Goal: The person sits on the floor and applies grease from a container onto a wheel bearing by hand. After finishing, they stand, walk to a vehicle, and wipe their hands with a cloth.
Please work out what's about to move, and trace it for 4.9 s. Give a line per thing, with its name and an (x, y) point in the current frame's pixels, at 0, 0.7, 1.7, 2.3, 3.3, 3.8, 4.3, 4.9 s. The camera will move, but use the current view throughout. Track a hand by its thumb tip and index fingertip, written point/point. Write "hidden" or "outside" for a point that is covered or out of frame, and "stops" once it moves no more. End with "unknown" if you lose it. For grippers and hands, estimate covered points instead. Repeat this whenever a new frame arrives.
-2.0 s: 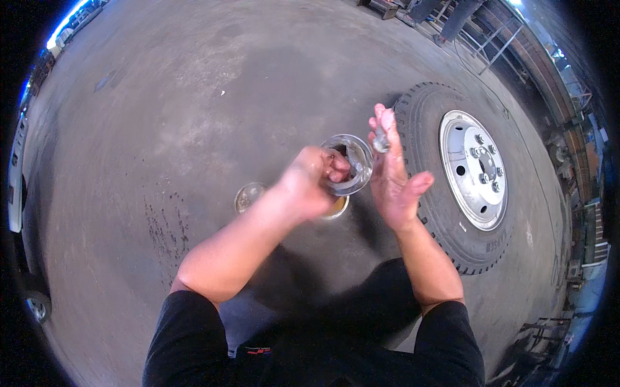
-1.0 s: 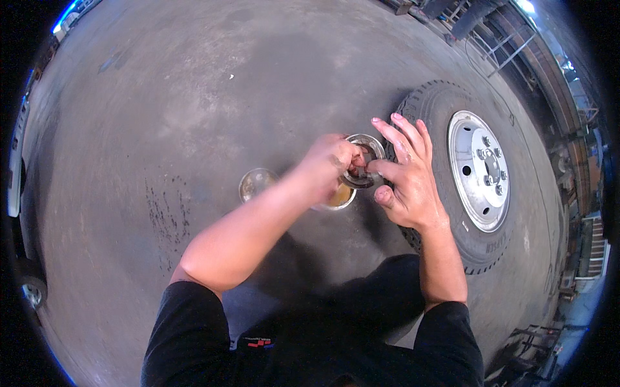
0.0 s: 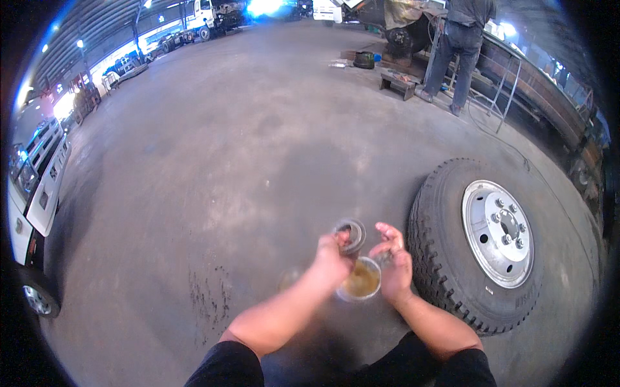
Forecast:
metal wheel bearing: (349, 236) (371, 250) (333, 260) (341, 264) (374, 270) (373, 268) (373, 267) (370, 260)
left hand: (341, 234)/(344, 232) (368, 245)/(371, 236) (358, 252)/(368, 247) (369, 259)/(390, 256) (378, 260)/(381, 259) (377, 256)/(380, 253) (373, 257)/(378, 253) (363, 253)/(372, 250)
right hand: (406, 242)/(374, 250) (444, 248)/(430, 219) (468, 257)/(441, 230) (450, 301)/(443, 236) (396, 289)/(423, 235) (417, 260)/(381, 243) (416, 261)/(399, 226) (400, 289)/(423, 235)

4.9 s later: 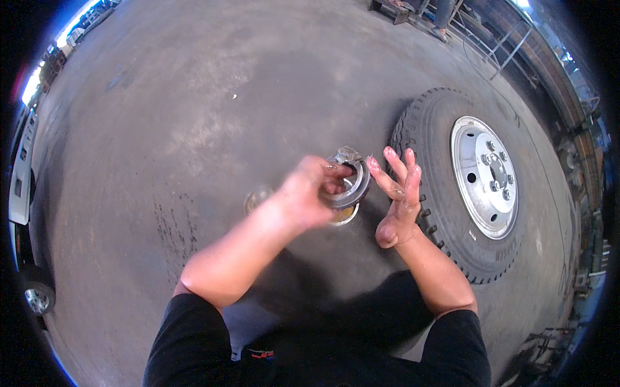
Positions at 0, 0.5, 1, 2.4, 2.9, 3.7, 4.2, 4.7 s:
metal wheel bearing: (346, 180) (362, 194) (367, 184) (359, 192) (364, 192) (352, 182) (361, 202) (364, 188)
left hand: (338, 171)/(350, 168) (364, 203)/(371, 184) (374, 193)/(370, 181) (363, 191)/(369, 179) (357, 180)/(359, 182) (347, 172)/(354, 172) (364, 194)/(370, 178) (364, 179)/(357, 175)
right hand: (385, 222)/(418, 155) (373, 191)/(361, 141) (384, 182)/(383, 128) (399, 132)/(357, 140) (445, 145)/(372, 112) (419, 166)/(370, 124) (393, 125)/(358, 135) (407, 135)/(355, 129)

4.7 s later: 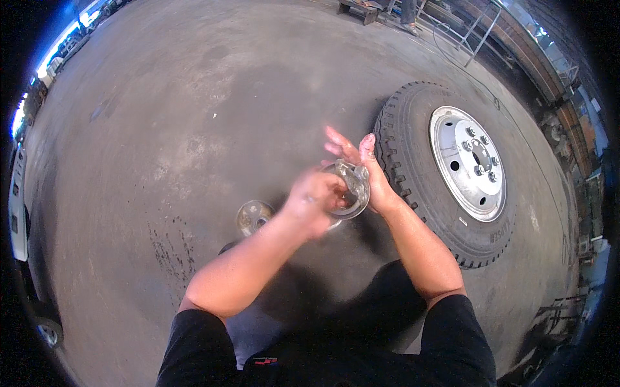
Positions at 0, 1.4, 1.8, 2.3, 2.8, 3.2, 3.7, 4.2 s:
metal wheel bearing: (344, 190) (342, 203) (342, 205) (328, 190) (335, 191) (328, 188) (331, 185) (345, 202)
left hand: (343, 182)/(336, 178) (343, 204)/(351, 191) (338, 210)/(346, 197) (322, 179)/(326, 176) (331, 182)/(336, 182) (321, 174)/(327, 176) (335, 189)/(334, 172) (343, 194)/(345, 183)
right hand: (379, 135)/(331, 134) (359, 213)/(353, 189) (343, 228)/(354, 208) (337, 221)/(344, 199) (414, 168)/(353, 147) (369, 214)/(355, 167) (363, 153)/(350, 133) (409, 132)/(349, 124)

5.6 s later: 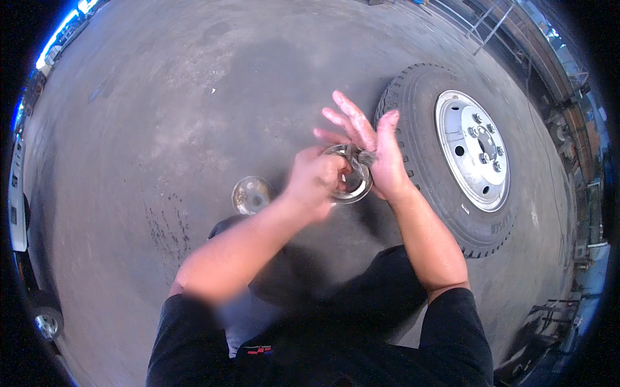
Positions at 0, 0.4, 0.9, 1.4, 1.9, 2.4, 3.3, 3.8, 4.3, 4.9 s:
metal wheel bearing: (346, 173) (339, 168) (338, 179) (328, 160) (331, 175) (326, 170) (338, 176) (332, 169) (337, 171) (340, 166)
left hand: (346, 164)/(345, 155) (341, 160)/(345, 149) (338, 167)/(341, 157) (326, 158)/(326, 147) (339, 174)/(346, 161) (336, 178)/(335, 145) (342, 166)/(343, 161) (329, 154)/(334, 158) (337, 159)/(337, 152) (341, 164)/(347, 151)
right hand: (403, 114)/(337, 103) (405, 119)/(342, 107) (385, 104)/(326, 111) (379, 122)/(349, 110) (354, 163)/(345, 147) (325, 194)/(330, 177) (416, 124)/(356, 147) (404, 136)/(334, 129) (413, 132)/(358, 120) (373, 113)/(331, 123)

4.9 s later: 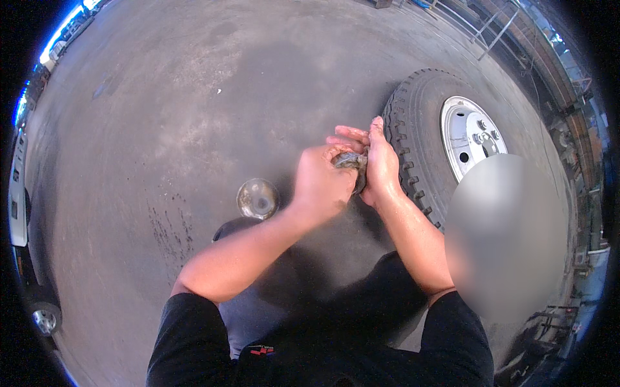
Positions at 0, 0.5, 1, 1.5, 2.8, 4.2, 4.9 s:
metal wheel bearing: (350, 172) (344, 174) (345, 167) (349, 181) (342, 175) (275, 166) (280, 186)
left hand: (351, 170)/(357, 158) (347, 160)/(348, 159) (342, 158)/(345, 160) (353, 175)/(362, 160) (342, 172)/(345, 167) (311, 135)/(300, 139) (317, 168)/(350, 174)
right hand: (384, 120)/(341, 128) (399, 153)/(343, 105) (365, 215)/(357, 115) (373, 116)/(349, 117) (349, 206)/(359, 181) (459, 151)/(421, 161) (472, 202)/(423, 190)

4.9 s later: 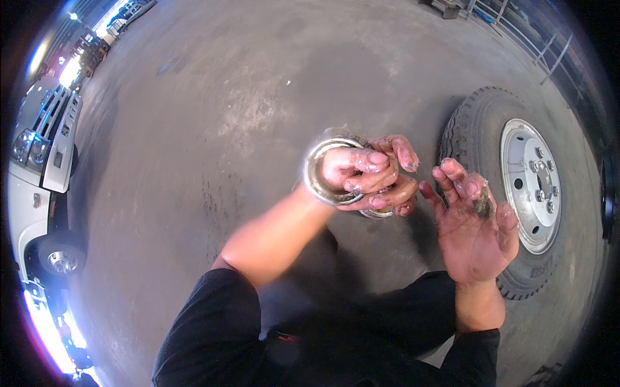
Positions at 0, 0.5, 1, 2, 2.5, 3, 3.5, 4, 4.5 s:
metal wheel bearing: (338, 170) (349, 169) (360, 182) (392, 163) (392, 160) (407, 169) stops
left hand: (375, 159)/(404, 169) (399, 138)/(421, 156) (391, 119)/(404, 128) (394, 153)/(398, 148) (395, 150)/(398, 148) (410, 174)/(411, 159) (407, 171)/(406, 159) (411, 178)/(418, 164) (412, 177)/(418, 168)
right hand: (516, 218)/(471, 197) (394, 243)/(443, 190) (384, 217)/(423, 201) (416, 174)/(416, 134) (400, 178)/(412, 134) (459, 149)/(428, 136) (463, 145)/(431, 131) (464, 128)/(424, 127) (497, 137)/(441, 105)

